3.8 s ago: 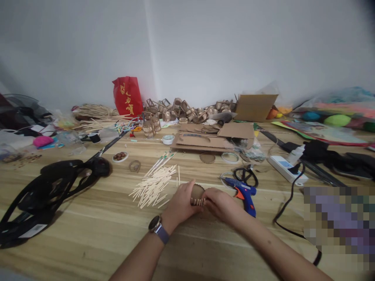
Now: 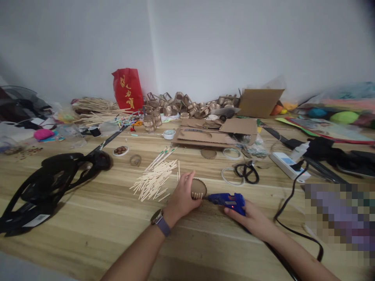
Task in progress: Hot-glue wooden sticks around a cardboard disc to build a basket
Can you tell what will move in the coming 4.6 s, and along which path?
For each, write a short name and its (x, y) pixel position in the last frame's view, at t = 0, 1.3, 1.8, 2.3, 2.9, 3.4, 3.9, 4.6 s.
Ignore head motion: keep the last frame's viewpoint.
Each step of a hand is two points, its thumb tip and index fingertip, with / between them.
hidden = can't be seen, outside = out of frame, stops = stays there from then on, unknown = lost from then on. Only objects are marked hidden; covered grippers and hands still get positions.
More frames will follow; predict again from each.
blue hot glue gun: (232, 202) (244, 187) (243, 186) stops
short wooden stick: hidden hidden hidden hidden (208, 187) (206, 195) (205, 196) (203, 197)
left hand: (198, 200)/(195, 171) (200, 202)/(195, 172) (166, 176)/(166, 180) (166, 180)/(166, 181) (204, 190)/(207, 192) (202, 204)/(196, 173) (200, 206)/(195, 171) (200, 205)/(197, 174)
right hand: (223, 209)/(220, 207) (234, 189)/(236, 200) unknown

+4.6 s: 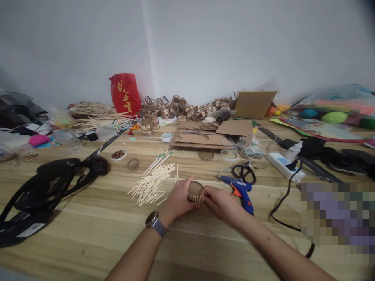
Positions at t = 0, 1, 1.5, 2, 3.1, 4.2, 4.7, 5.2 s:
blue hot glue gun: (238, 187) (238, 187) (240, 187) (237, 184) (229, 205) (228, 204) (228, 204) (239, 189)
right hand: (205, 198)/(203, 201) (204, 198)/(201, 200) (241, 189)/(253, 202) (236, 192)/(244, 198) (221, 211)/(213, 205) (219, 211)/(212, 204) (219, 210)/(212, 204) (228, 192)/(230, 203)

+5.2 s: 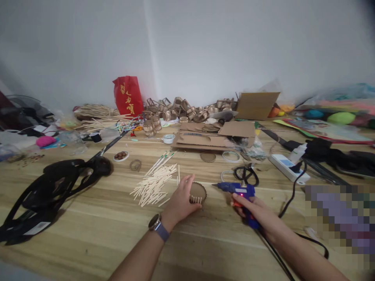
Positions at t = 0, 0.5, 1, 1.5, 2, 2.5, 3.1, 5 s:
blue hot glue gun: (241, 191) (250, 190) (250, 195) stops
short wooden stick: hidden hidden hidden (204, 187) (211, 192) (205, 199) (204, 200) (201, 198)
left hand: (199, 206)/(194, 174) (170, 182)/(172, 185) (162, 185)/(164, 187) (198, 191)/(203, 186) (203, 197)/(194, 174) (199, 209)/(192, 173) (199, 207)/(191, 173) (198, 204)/(195, 174)
right hand: (231, 194)/(233, 205) (239, 195)/(252, 208) (247, 192)/(265, 214) (210, 196)/(205, 192) (210, 191)/(211, 196) (209, 200)/(207, 204) (207, 199)/(205, 204) (244, 199)/(263, 212)

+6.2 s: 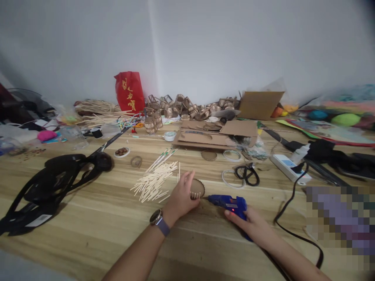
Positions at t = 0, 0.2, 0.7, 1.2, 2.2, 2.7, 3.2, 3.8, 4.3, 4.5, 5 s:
blue hot glue gun: (233, 205) (232, 205) (228, 206) (228, 206) (244, 191) (255, 191) (257, 195) stops
left hand: (195, 198)/(195, 171) (195, 199)/(195, 171) (196, 199)/(195, 171) (195, 198)/(195, 171) (200, 203)/(195, 172) (162, 177)/(162, 178) (167, 173)/(169, 174) (203, 194)/(206, 197) (199, 205)/(193, 170) stops
right hand: (223, 210)/(219, 206) (222, 211)/(216, 205) (219, 211)/(213, 203) (219, 210)/(213, 202) (234, 192)/(233, 200) (244, 193)/(248, 201) (257, 189)/(273, 207) (210, 194)/(205, 194) (210, 194)/(206, 199) (209, 195)/(205, 200) (208, 197)/(203, 198)

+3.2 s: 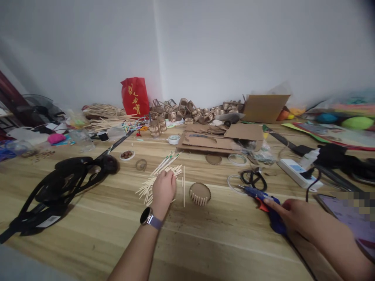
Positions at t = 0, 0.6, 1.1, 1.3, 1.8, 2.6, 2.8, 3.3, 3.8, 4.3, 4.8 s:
blue hot glue gun: (265, 201) (266, 202) (266, 202) (266, 202) (266, 202) (266, 202) (266, 202) (266, 202) (265, 202) (266, 203) (260, 194)
short wooden stick: hidden (213, 198) (211, 200) (209, 200) (209, 201) (208, 202) (208, 201) (208, 201) (204, 201) stops
left hand: (172, 176)/(174, 178) (209, 199)/(212, 202) (205, 210)/(198, 174) (203, 209)/(199, 175) (203, 208)/(200, 175) (204, 208)/(202, 176) (204, 208)/(203, 176) (204, 207)/(202, 177) (202, 208)/(197, 174) (201, 204)/(198, 174) (201, 204)/(199, 174)
right hand: (265, 195)/(283, 215) (216, 199)/(211, 199) (216, 199)/(212, 204) (214, 200)/(210, 205) (214, 202)/(209, 204) (212, 201)/(209, 204) (212, 201)/(209, 204) (212, 201)/(208, 203) (245, 191)/(253, 201) (261, 209)/(278, 220) (258, 210)/(252, 205)

